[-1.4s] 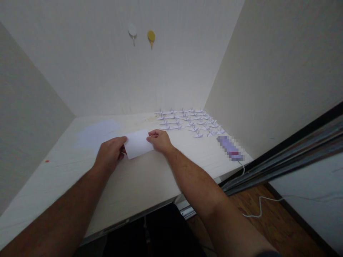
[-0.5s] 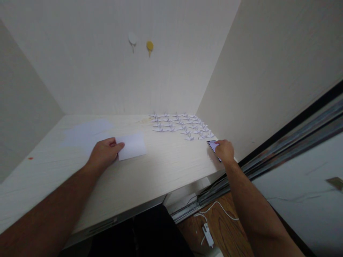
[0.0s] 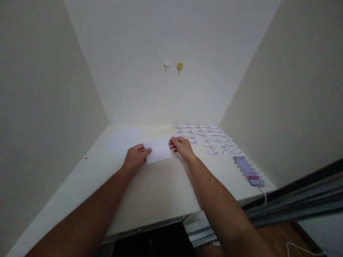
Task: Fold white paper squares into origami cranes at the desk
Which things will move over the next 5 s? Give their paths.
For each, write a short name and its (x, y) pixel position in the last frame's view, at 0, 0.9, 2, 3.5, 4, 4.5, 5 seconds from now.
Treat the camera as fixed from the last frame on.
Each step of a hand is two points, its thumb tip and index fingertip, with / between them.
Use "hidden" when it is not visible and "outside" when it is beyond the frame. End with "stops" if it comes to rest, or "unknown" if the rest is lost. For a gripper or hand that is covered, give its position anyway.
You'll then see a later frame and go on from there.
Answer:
white paper square: (158, 151) (157, 161) (156, 147) (157, 153) (159, 155) stops
left hand: (151, 149)/(145, 154) (155, 154)/(153, 151) (144, 145)/(145, 148) (154, 150)/(152, 153) (153, 148)/(152, 149) stops
right hand: (170, 137)/(169, 142) (162, 153)/(165, 155) (164, 144)/(166, 147) (158, 149)/(158, 148) (158, 149)/(160, 151) stops

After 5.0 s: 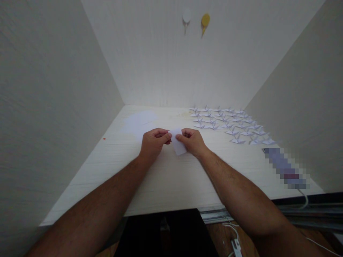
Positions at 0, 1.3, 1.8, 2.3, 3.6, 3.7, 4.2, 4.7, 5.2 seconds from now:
white paper square: (178, 142) (176, 144) (177, 144) (176, 147) (168, 137) (168, 136) (167, 138) (168, 145) (167, 144)
left hand: (173, 134)/(170, 134) (172, 134)/(170, 136) (172, 134)/(170, 137) (173, 135)/(170, 139) (161, 128)/(159, 130) (161, 128)/(159, 130) (160, 129)/(161, 130) (168, 134)/(166, 135) (165, 133)/(165, 134)
right hand: (175, 136)/(178, 138) (177, 134)/(180, 137) (177, 134)/(180, 137) (178, 133)/(181, 139) (176, 138)/(177, 143) (176, 138)/(178, 144) (177, 142)/(179, 148) (175, 145)/(179, 153) (178, 139)/(175, 143)

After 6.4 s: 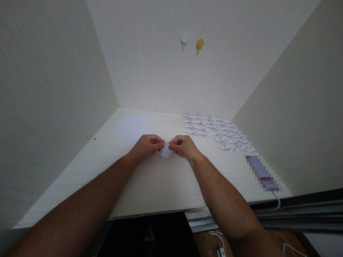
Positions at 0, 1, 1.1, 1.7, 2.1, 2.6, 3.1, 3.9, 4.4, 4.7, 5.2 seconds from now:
white paper square: (166, 150) (167, 151) (168, 151) (167, 151) (167, 151) (165, 149) (166, 143) (166, 142) (168, 144) (166, 143) (166, 140)
left hand: (166, 145)/(164, 145) (166, 146)/(165, 147) (165, 146)/(165, 147) (166, 146)/(165, 147) (167, 145)/(165, 148) (164, 142)/(162, 145) (164, 138)/(161, 141) (163, 137)/(161, 140) (164, 138)/(163, 141) (162, 136)/(161, 139) (161, 135)/(160, 137)
right hand: (169, 147)/(171, 146) (170, 147)/(172, 147) (170, 147)/(172, 147) (170, 147)/(171, 147) (170, 147)/(171, 147) (168, 142)/(172, 147) (166, 143)/(169, 139) (170, 137)/(171, 143) (173, 137)/(173, 144) (170, 138)/(170, 145) (169, 141)/(169, 147)

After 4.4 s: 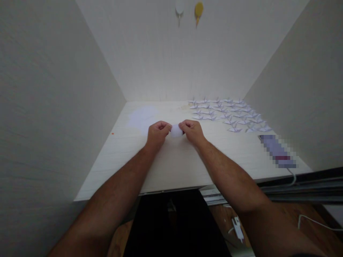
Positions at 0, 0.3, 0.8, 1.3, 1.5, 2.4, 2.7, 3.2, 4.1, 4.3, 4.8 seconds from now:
left hand: (171, 126)/(170, 129) (169, 125)/(169, 127) (167, 123)/(167, 125) (165, 122)/(166, 121) (173, 127)/(172, 125) (169, 127)/(172, 127) (170, 129)/(173, 127) (170, 130)/(173, 129) (171, 129)/(172, 130) (172, 130)/(172, 131) (171, 130)/(170, 132)
right hand: (179, 124)/(180, 130) (176, 125)/(178, 132) (176, 128)/(177, 134) (177, 128)/(177, 134) (175, 132)/(176, 138) (176, 134)/(178, 140) (175, 133)/(179, 139) (176, 133)/(179, 139) (179, 127)/(179, 132) (180, 127)/(180, 132) (177, 131)/(173, 130)

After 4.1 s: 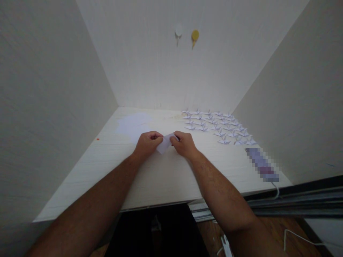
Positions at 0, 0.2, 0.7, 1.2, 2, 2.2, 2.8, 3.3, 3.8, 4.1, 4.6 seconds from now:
white paper square: (166, 143) (166, 144) (163, 145) (160, 147) (161, 146) (161, 149) (162, 148) (162, 148) (159, 149) (160, 150) (161, 151)
left hand: (163, 139)/(163, 140) (164, 140)/(164, 141) (162, 140)/(161, 142) (162, 139)/(160, 140) (163, 139)/(162, 141) (164, 141)/(162, 142) (164, 141)/(161, 142) (165, 143)/(164, 143) (165, 145)/(162, 146) (165, 146)/(163, 148) (166, 144)/(164, 146)
right hand: (172, 137)/(171, 142) (173, 137)/(172, 142) (169, 141)/(165, 140) (170, 143)/(164, 142) (172, 145)/(165, 143) (171, 145)/(166, 143) (169, 145)/(171, 148) (168, 145)/(171, 149) (168, 145)/(170, 150) (168, 146)/(171, 151) (169, 146)/(173, 151)

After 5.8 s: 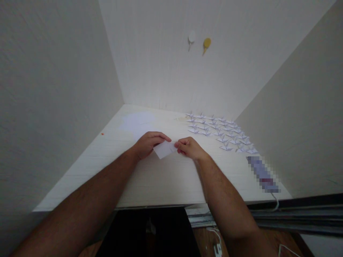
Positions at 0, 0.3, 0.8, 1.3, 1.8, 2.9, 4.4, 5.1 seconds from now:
white paper square: (166, 149) (171, 141) (173, 147) (173, 147) (168, 147) stops
right hand: (174, 144)/(178, 153) (175, 139)/(175, 148) (175, 142)/(175, 145) (174, 142)/(172, 144) (175, 145)/(170, 143) (173, 145)/(175, 148) (173, 145)/(174, 148) (173, 147)/(174, 152)

